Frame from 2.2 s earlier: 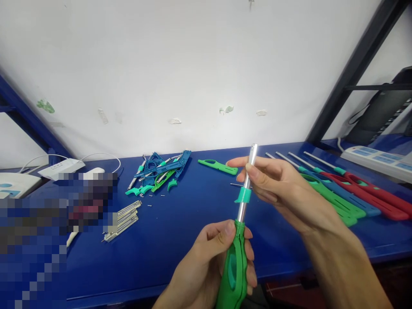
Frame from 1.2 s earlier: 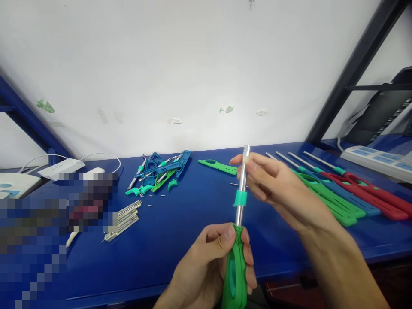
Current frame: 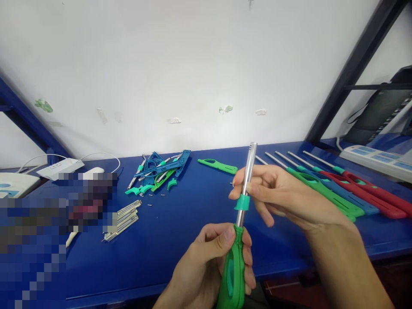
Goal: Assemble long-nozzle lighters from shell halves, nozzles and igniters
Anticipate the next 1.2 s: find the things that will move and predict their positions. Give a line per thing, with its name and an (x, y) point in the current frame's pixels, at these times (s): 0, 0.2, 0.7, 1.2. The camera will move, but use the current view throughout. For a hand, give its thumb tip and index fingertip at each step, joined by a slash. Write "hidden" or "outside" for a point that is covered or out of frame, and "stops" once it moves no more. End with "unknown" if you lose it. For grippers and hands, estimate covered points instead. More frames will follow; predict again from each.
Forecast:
left hand: (234, 225)/(248, 244) (235, 224)/(247, 241) (235, 222)/(247, 237) (238, 216)/(240, 229)
right hand: (240, 189)/(232, 188) (238, 191)/(231, 190) (227, 218)/(233, 213) (226, 221)/(227, 216)

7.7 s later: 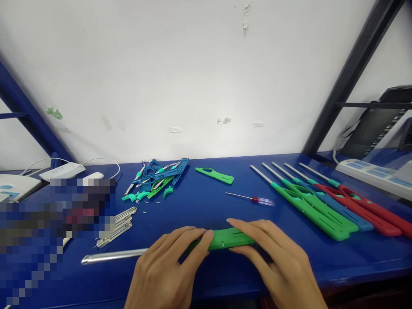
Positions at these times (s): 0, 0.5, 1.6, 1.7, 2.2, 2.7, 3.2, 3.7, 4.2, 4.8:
green long-nozzle lighter: (192, 245) (183, 251) (178, 257) (178, 257) (177, 254) (166, 270) (167, 270) (168, 268) (168, 265) (170, 264)
tiny silver screw: hidden hidden hidden hidden (193, 236) (187, 245) (186, 234) (186, 213) (187, 204) (222, 227)
left hand: (188, 248)/(213, 236) (178, 264)/(195, 246) (179, 265)/(195, 251) (178, 266)/(194, 250) (174, 265)/(197, 249) (163, 276)/(187, 264) (164, 279)/(187, 265) (166, 274)/(188, 259) (167, 275)/(188, 262) (170, 273)/(188, 258)
right hand: (238, 242)/(227, 224) (234, 247)/(224, 214) (151, 223)/(151, 212) (155, 218)/(159, 210) (199, 215)/(206, 219) (192, 245)/(192, 246) (189, 229)/(191, 237) (196, 215)/(197, 213) (185, 204)/(189, 209) (229, 227)/(230, 229)

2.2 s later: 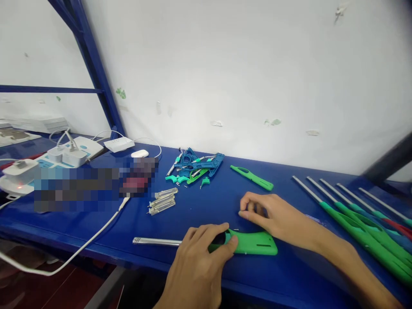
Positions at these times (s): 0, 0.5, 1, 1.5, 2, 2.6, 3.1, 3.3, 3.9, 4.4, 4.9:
green long-nozzle lighter: (219, 240) (211, 251) (211, 251) (212, 249) stops
tiny silver screw: (236, 229) (229, 236) (226, 225) (225, 205) (227, 197) (269, 230) (262, 241) (261, 241) (262, 241) (263, 239) (268, 241)
left hand: (216, 249)/(240, 242) (208, 256)/(231, 253) (209, 258)/(231, 254) (210, 255)/(232, 249) (210, 255)/(231, 251) (212, 255)/(232, 248) stops
right hand: (240, 211)/(244, 216) (233, 237)/(232, 238) (229, 221)/(230, 229) (237, 210)/(236, 209) (226, 196)/(227, 202) (280, 233)/(276, 235) (271, 244)/(261, 248) (272, 247)/(261, 248) (277, 257)/(263, 250) (283, 264)/(264, 247) (287, 264)/(268, 245)

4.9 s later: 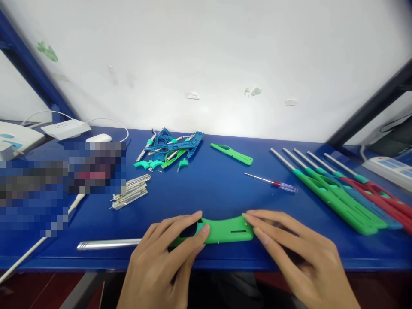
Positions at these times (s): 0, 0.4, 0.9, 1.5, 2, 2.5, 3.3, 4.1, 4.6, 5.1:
green long-nozzle lighter: (188, 233) (185, 232) (183, 223) (183, 222) (183, 222) (184, 222) stops
small red and purple screwdriver: (274, 184) (273, 183) (276, 204) (276, 183) (270, 185) (261, 184) (260, 186) (256, 187) (256, 185) (261, 184)
tiny silver screw: (243, 215) (235, 205) (235, 205) (235, 205) (235, 205) (237, 206) stops
left hand: (188, 239)/(208, 230) (189, 241)/(208, 230) (187, 228)/(206, 215) (187, 228)/(206, 215) (188, 228)/(205, 214) (189, 228)/(207, 214) stops
right hand: (260, 233)/(243, 220) (278, 184)/(274, 182) (293, 187)/(283, 203) (301, 162)/(282, 178) (288, 165)/(272, 179) (271, 163)/(246, 162) (268, 173)/(255, 152) (254, 178)/(264, 165) (254, 175)/(253, 163) (269, 170)/(257, 148)

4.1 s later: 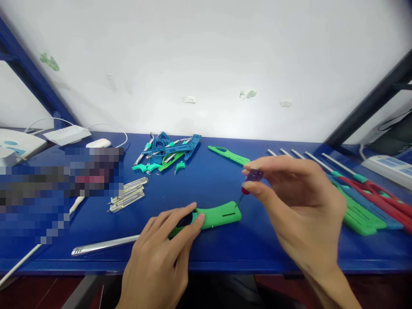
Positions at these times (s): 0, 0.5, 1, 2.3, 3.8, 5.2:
small red and purple screwdriver: (246, 189) (247, 187) (252, 185) (251, 192) (260, 189) (241, 182)
left hand: (186, 230)/(206, 217) (186, 230)/(206, 217) (186, 230)/(206, 217) (185, 231)/(205, 217) (185, 231)/(205, 217) (161, 231)/(188, 220)
right hand: (246, 181)/(253, 167) (246, 177)/(244, 165) (262, 172)/(248, 151) (259, 180)/(244, 171) (265, 168)/(267, 164) (230, 231)/(215, 208)

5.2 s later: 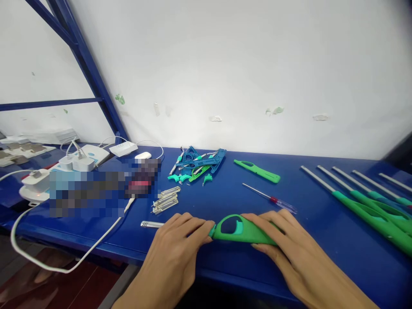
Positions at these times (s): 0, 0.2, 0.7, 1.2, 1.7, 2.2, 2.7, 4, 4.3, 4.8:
green long-nozzle lighter: (224, 229) (223, 230) (255, 212) (362, 212) (358, 213) stops
green lighter shell half: (257, 171) (257, 171) (257, 171) (257, 171) (257, 171) (255, 170) (251, 154) (234, 202) stops
teal trigger piece: (207, 179) (207, 179) (207, 179) (207, 179) (207, 179) (207, 179) (207, 179) (216, 177) (225, 173) (228, 178)
left hand: (195, 234)/(219, 228) (199, 232)/(221, 226) (220, 222)/(238, 205) (224, 223)/(237, 220) (226, 226)/(237, 231) (222, 246)/(228, 219) (228, 233)/(226, 212) (215, 179)/(213, 172) (223, 179)/(221, 172) (225, 180)/(224, 174)
right hand: (260, 249)/(244, 221) (261, 256)/(250, 225) (288, 231)/(273, 208) (362, 233)/(378, 223) (263, 166)/(268, 164) (250, 175)/(253, 168) (246, 163)/(248, 154) (232, 184)/(231, 176) (232, 182)/(231, 172) (232, 184)/(233, 178)

